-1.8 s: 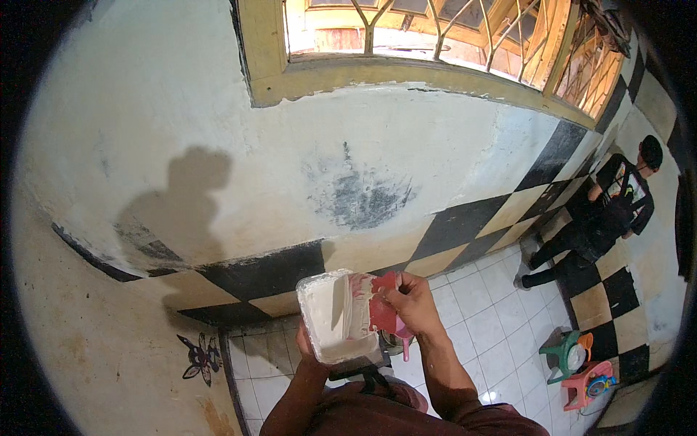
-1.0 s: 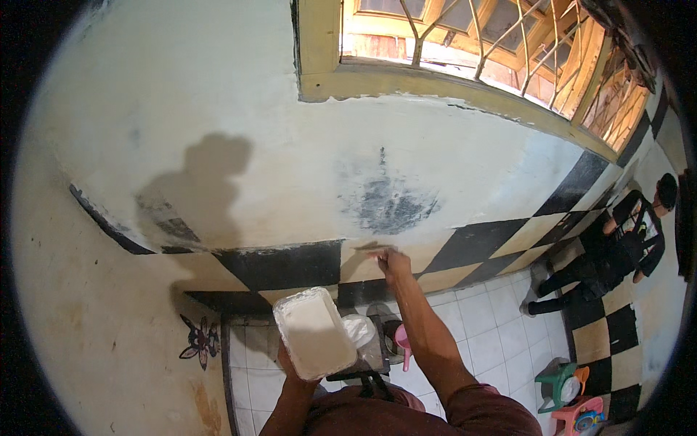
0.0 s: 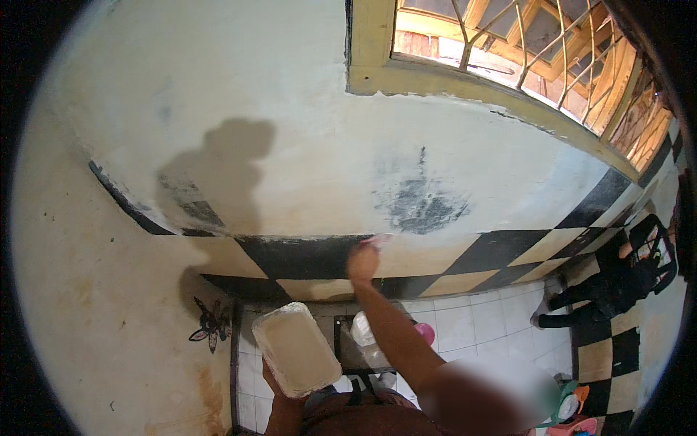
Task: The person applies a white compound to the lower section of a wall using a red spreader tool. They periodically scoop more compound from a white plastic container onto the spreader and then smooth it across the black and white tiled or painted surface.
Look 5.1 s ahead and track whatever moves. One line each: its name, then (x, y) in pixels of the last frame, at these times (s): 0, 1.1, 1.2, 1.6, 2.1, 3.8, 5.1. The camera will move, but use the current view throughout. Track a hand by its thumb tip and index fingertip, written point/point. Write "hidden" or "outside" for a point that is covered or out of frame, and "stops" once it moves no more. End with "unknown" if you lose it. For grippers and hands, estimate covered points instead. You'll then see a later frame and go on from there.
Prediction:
red plastic spreader: (376, 243) (404, 327) (405, 326) (394, 323) (406, 317) (474, 228) (400, 218)
white plastic container of compound: (296, 349) (372, 323) (373, 323) (385, 326) (379, 321) (307, 345) (309, 346)
left hand: (266, 348)/(286, 328) (342, 314)/(369, 305) (344, 313)/(371, 304) (353, 312)/(381, 305) (347, 309)/(375, 299) (273, 345)/(294, 327) (273, 348)/(300, 327)
right hand: (365, 248)/(368, 250) (416, 319)/(412, 319) (415, 318)/(412, 319) (403, 317)/(401, 315) (422, 313)/(416, 316) (462, 243)/(466, 245) (382, 227)/(388, 228)

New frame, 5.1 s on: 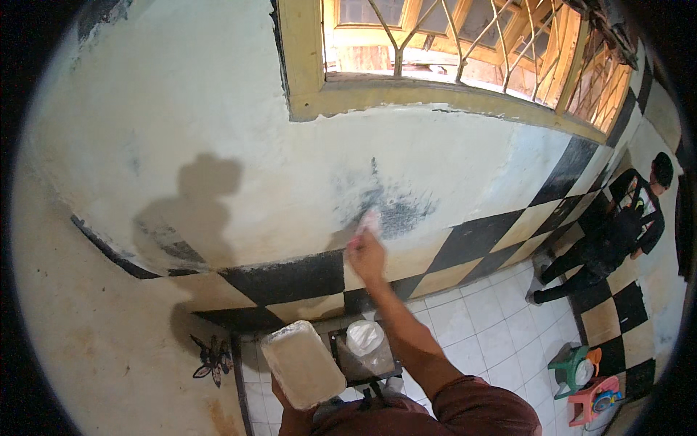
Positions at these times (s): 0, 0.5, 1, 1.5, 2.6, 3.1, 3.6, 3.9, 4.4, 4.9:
red plastic spreader: (367, 228) (379, 274) (389, 264) (337, 260) (349, 283) (352, 272) (327, 259) (298, 287) (357, 344) (381, 335)
white plastic container of compound: (303, 364) (295, 369) (292, 368) (285, 375) (282, 375) (284, 379) (275, 387) (282, 378) (330, 345) (353, 340)
left hand: (269, 371)/(291, 348) (260, 377)/(282, 354) (258, 376)/(277, 353) (252, 379)/(275, 356) (248, 377)/(273, 356) (249, 381)/(268, 362) (242, 391)/(263, 367) (249, 382)/(267, 364) (301, 342)/(326, 326) (319, 334)/(342, 321)
right hand: (351, 240)/(358, 240) (380, 267)/(380, 271) (388, 266)/(392, 267) (320, 271)/(324, 269) (349, 286)/(347, 288) (353, 273)/(355, 273) (314, 261)/(318, 259) (302, 301)/(304, 303) (370, 336)/(365, 332) (392, 327)/(394, 321)

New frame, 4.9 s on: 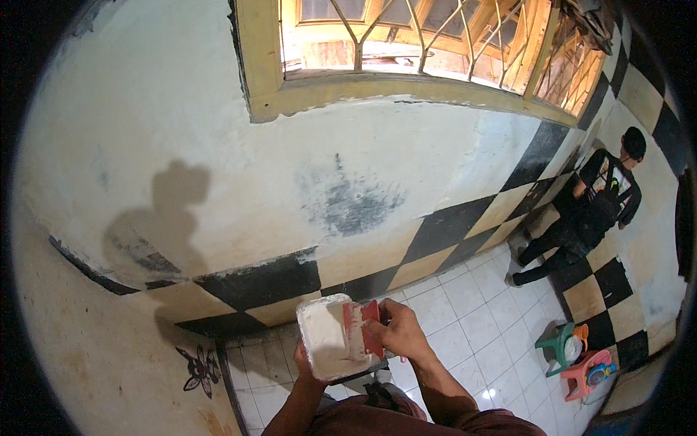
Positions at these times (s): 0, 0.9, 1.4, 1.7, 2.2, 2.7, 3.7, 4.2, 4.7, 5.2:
red plastic spreader: (362, 330) (349, 329) (345, 328) (351, 322) (363, 316) (368, 307) (294, 247) (353, 256) (266, 286) (293, 251)
white plastic container of compound: (335, 337) (342, 334) (342, 333) (335, 330) (334, 330) (333, 329) (242, 368) (220, 374) (203, 381) (226, 382)
left hand: (301, 333)/(322, 319) (309, 331)/(331, 317) (310, 332)/(329, 317) (301, 330)/(322, 313) (299, 329)/(321, 312) (301, 331)/(319, 313) (214, 370)/(229, 353) (192, 377)/(206, 358) (174, 386)/(195, 362) (198, 386)/(213, 366)
right hand: (372, 321)/(374, 315) (356, 322)/(359, 316) (352, 324)/(353, 316) (367, 320)/(366, 309) (378, 306)/(374, 304) (388, 300)/(380, 296) (306, 239)/(300, 240) (345, 270)/(348, 272) (263, 300)/(266, 300) (304, 241)/(303, 245)

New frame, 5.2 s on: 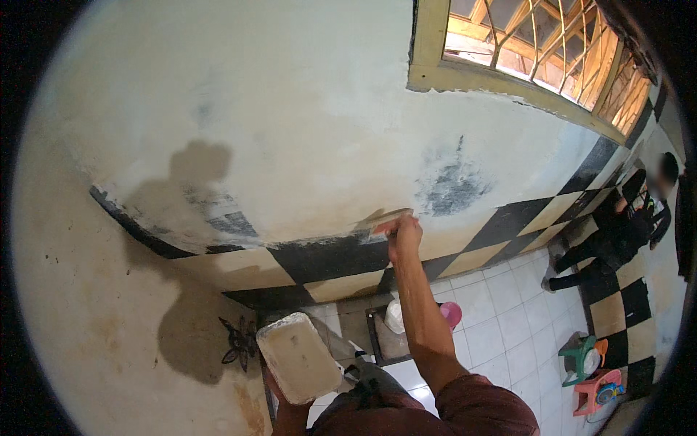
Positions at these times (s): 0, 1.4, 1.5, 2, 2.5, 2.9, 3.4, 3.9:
red plastic spreader: (388, 225) (394, 236) (397, 227) (437, 228) (303, 266) (360, 271) (343, 253) (369, 241)
white plastic container of compound: (300, 358) (321, 330) (320, 330) (311, 336) (290, 333) (294, 323) (271, 324) (260, 334)
left hand: (266, 362)/(285, 340) (289, 330)/(308, 310) (287, 330)/(307, 310) (279, 341)/(295, 320) (255, 344)/(276, 319) (260, 325)/(278, 307) (240, 323)/(259, 305) (225, 340)/(248, 320)
right hand: (400, 216)/(399, 219) (407, 227)/(405, 230) (409, 218)/(406, 223) (429, 239)/(431, 243) (303, 282)/(306, 279) (368, 270)/(367, 269) (348, 253)/(348, 257) (357, 247)/(359, 246)

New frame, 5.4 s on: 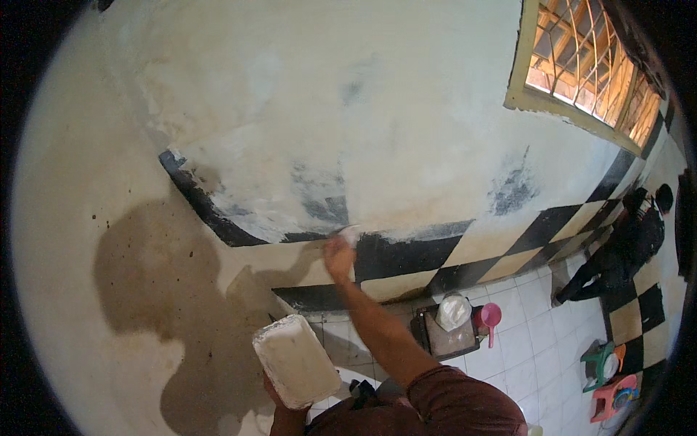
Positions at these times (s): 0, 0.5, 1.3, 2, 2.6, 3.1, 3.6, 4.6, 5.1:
red plastic spreader: (345, 237) (373, 281) (424, 296) (449, 277) (461, 285) (455, 269) (443, 250) (418, 240) (478, 226)
white plastic container of compound: (296, 361) (323, 349) (403, 308) (424, 295) (433, 295) (416, 289) (390, 287) (365, 310) (365, 318)
left hand: (264, 363)/(283, 343) (290, 347)/(309, 333) (376, 300)/(397, 288) (396, 287)/(419, 272) (405, 291)/(427, 274) (390, 287)/(409, 273) (363, 292)/(378, 278) (339, 309)/(360, 294) (343, 320)/(359, 300)
right hand: (329, 242)/(333, 241) (386, 286)/(387, 277) (434, 287)/(435, 283) (462, 267)/(458, 266) (474, 271)/(470, 267) (471, 274)/(468, 267) (450, 256)/(449, 253) (403, 249)/(408, 249) (469, 242)/(469, 242)

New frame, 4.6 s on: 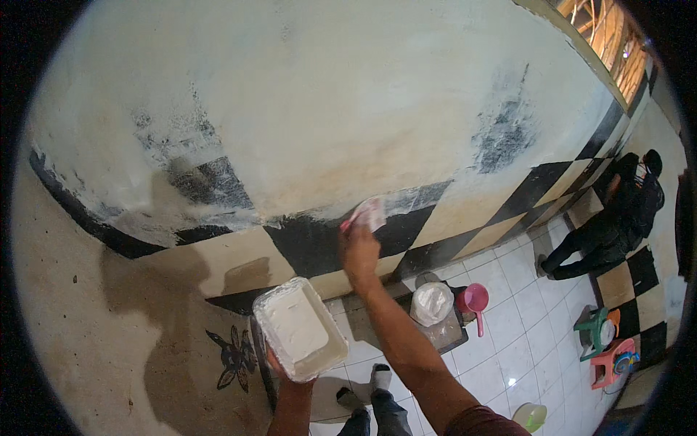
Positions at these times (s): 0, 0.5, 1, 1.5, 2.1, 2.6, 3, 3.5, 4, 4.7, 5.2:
red plastic spreader: (364, 218) (448, 189) (377, 228) (326, 232) (427, 191) (408, 210) (326, 209) (453, 195) (295, 251) (409, 224) (291, 229)
white plastic container of compound: (301, 329) (302, 341) (300, 349) (302, 351) (302, 360) (296, 369) (304, 369) (301, 372) (293, 377) (290, 385) (253, 393)
left hand: (263, 334)/(291, 306) (269, 351)/(292, 316) (268, 366)/(289, 325) (269, 365)/(294, 331) (268, 374)/(284, 338) (268, 380)/(282, 347) (277, 386)/(291, 350) (270, 384)/(295, 353) (263, 392)/(285, 357) (275, 386)/(280, 369) (230, 403)/(243, 375)
right hand: (344, 233)/(352, 232) (438, 212)/(437, 211) (379, 234)/(374, 237) (318, 258)/(322, 246) (412, 201)/(426, 189) (401, 226)/(411, 210) (310, 227)/(325, 213) (444, 211)/(450, 208) (290, 279)/(290, 273) (407, 238)/(410, 247) (273, 244)/(281, 245)

